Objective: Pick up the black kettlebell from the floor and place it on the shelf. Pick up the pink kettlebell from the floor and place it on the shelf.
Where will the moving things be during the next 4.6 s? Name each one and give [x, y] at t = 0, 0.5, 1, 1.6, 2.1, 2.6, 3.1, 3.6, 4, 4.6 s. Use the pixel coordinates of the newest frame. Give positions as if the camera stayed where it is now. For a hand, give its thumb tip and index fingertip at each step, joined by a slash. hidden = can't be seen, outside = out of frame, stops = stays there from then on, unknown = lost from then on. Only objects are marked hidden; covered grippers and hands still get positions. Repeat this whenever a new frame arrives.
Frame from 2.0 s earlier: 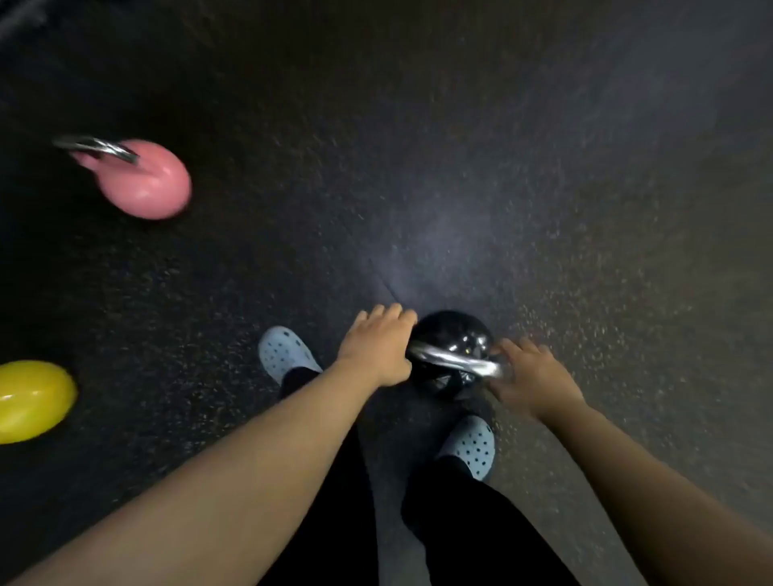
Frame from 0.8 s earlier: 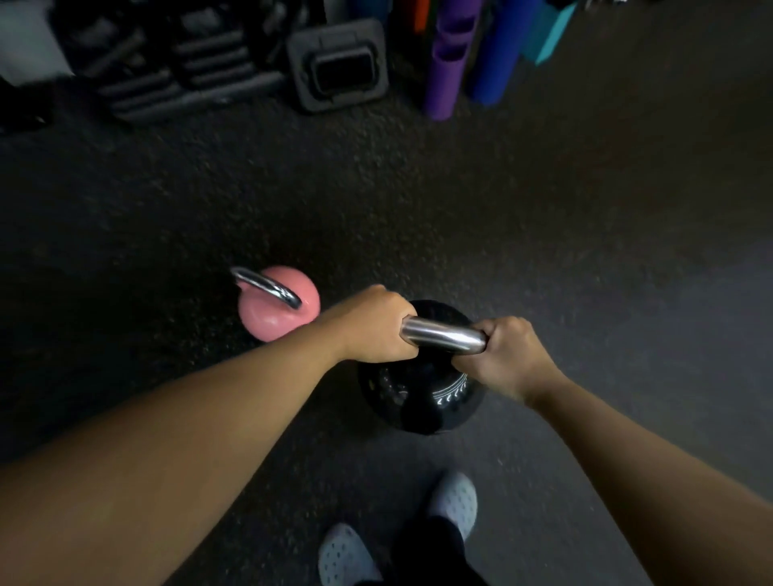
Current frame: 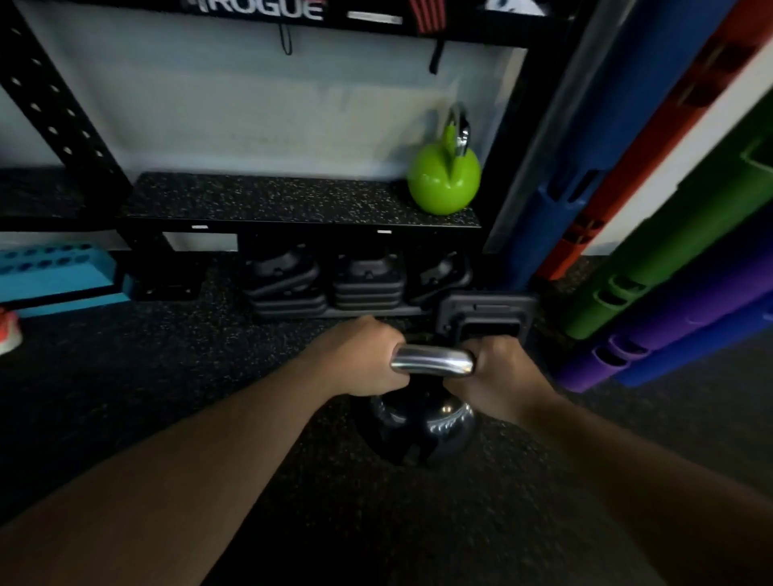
black kettlebell: [417, 410] [362, 241] [354, 179] [361, 176] [357, 169] [354, 176] stops
pink kettlebell: outside outside outside outside outside outside outside outside outside [290, 481]
left hand: [401, 375]/[384, 376] [347, 197]/[344, 194] [337, 138]/[338, 131] [347, 125]/[342, 116] [337, 137]/[336, 109] [274, 277]/[279, 259] [261, 552]/[251, 528] outside outside [267, 492]/[263, 489]
right hand: [453, 379]/[461, 382] [383, 202]/[383, 194] [368, 141]/[368, 137] [368, 124]/[377, 118] [364, 120]/[365, 106] [305, 255]/[298, 247] [288, 506]/[275, 500] outside outside [296, 478]/[295, 477]

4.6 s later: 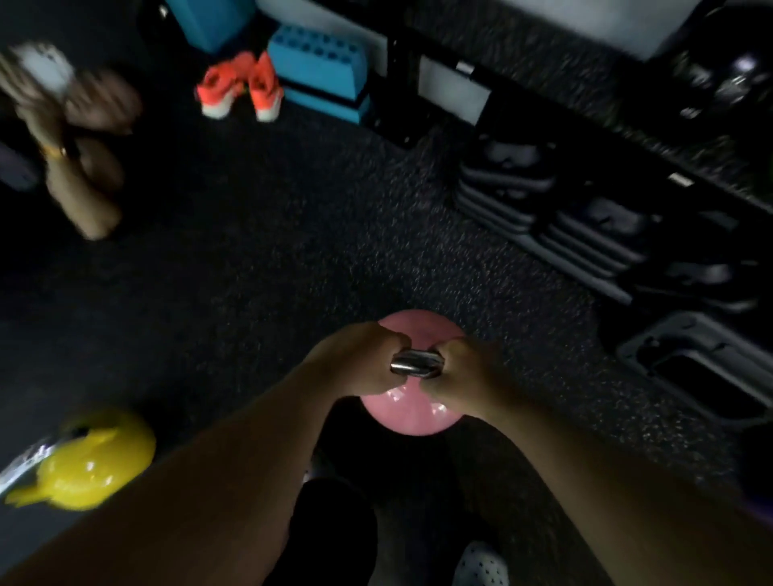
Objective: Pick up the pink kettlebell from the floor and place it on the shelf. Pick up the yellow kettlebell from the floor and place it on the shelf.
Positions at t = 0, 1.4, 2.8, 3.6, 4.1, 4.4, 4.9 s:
pink kettlebell: [414, 373] outside outside stops
yellow kettlebell: [89, 459] [89, 459] [89, 459] [89, 459] [82, 453] [79, 443] [79, 261]
left hand: [400, 373]/[398, 367] outside outside [8, 359]/outside [15, 494]/outside [18, 471]/[22, 467] [23, 242]/[32, 244]
right hand: [429, 381]/[428, 380] outside outside [9, 303]/outside [55, 453]/[51, 442] [51, 434]/[48, 420] [47, 224]/[60, 216]

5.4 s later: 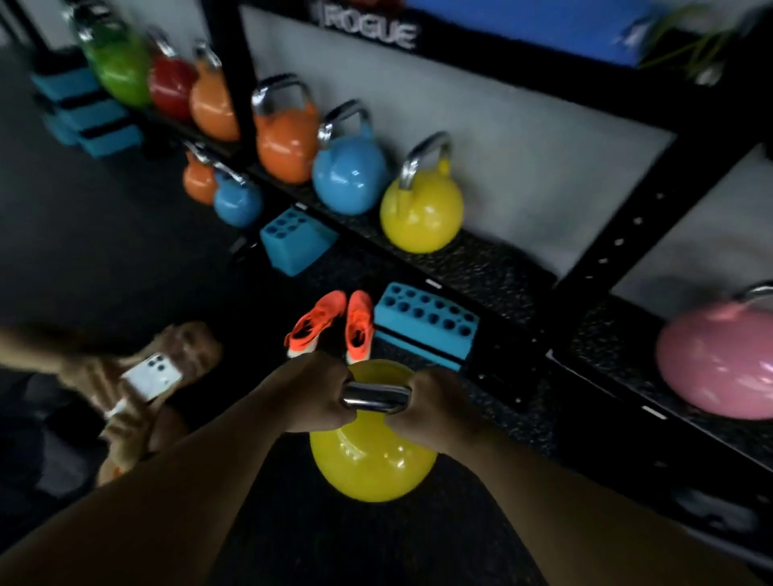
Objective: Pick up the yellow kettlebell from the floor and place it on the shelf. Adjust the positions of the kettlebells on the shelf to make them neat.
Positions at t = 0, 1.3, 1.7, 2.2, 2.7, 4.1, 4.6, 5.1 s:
yellow kettlebell: [373, 433] [504, 254] [504, 256] [508, 253] [499, 252] stops
left hand: [346, 411]/[331, 403] [513, 200]/[506, 193] [512, 197]/[514, 186] [539, 213]/[559, 190] outside outside outside outside
right hand: [391, 417]/[410, 414] [543, 212]/[544, 207] [544, 209]/[552, 203] [584, 242]/[591, 222] outside outside outside outside

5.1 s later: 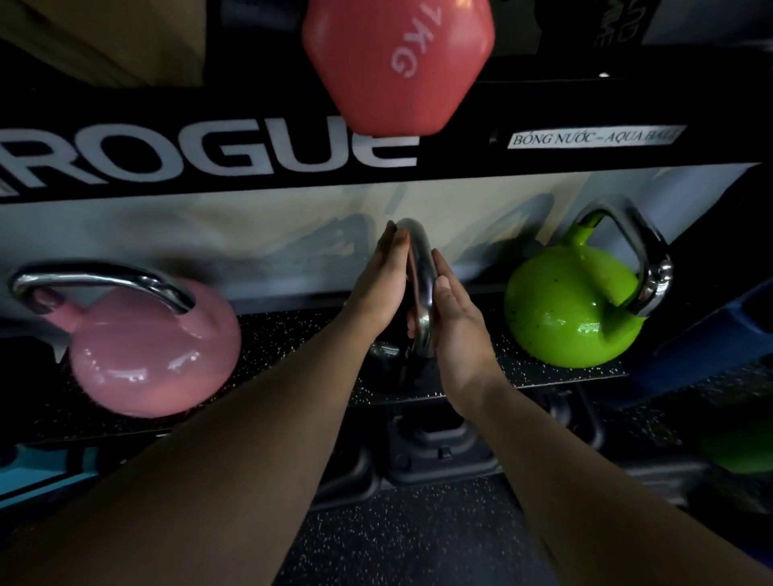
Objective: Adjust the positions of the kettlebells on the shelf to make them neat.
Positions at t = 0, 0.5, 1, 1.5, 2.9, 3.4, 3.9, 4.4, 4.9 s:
black kettlebell: [405, 332] [402, 333] [388, 321] [388, 321] [388, 321] [388, 321] [388, 321] [388, 321] hidden
pink kettlebell: [151, 342] [151, 342] [151, 342] [162, 344] [167, 351] [169, 351] [135, 345] [154, 336] [154, 336]
left hand: [401, 229]/[395, 222] [402, 232]/[398, 224] [228, 273]/[228, 245] [14, 277]/[10, 254] [41, 237]/[101, 238] [38, 241]/[104, 242] outside outside outside
right hand: [438, 280]/[429, 253] [437, 280]/[428, 253] [333, 253]/[343, 205] [69, 274]/[114, 264] [32, 294]/[57, 266] [28, 296]/[60, 265] outside outside outside

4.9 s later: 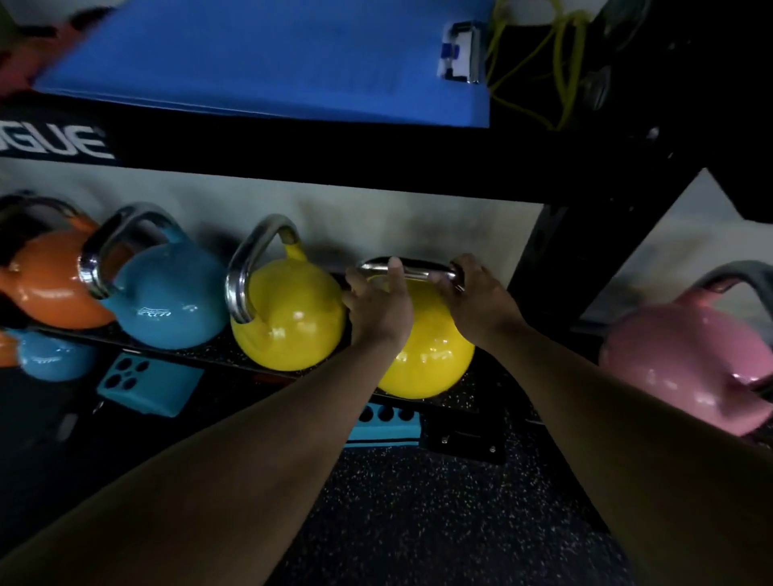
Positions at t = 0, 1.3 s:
left hand: [398, 259]/[355, 266] [407, 230]/[413, 234]
right hand: [433, 274]/[449, 269] [424, 276]/[428, 256]

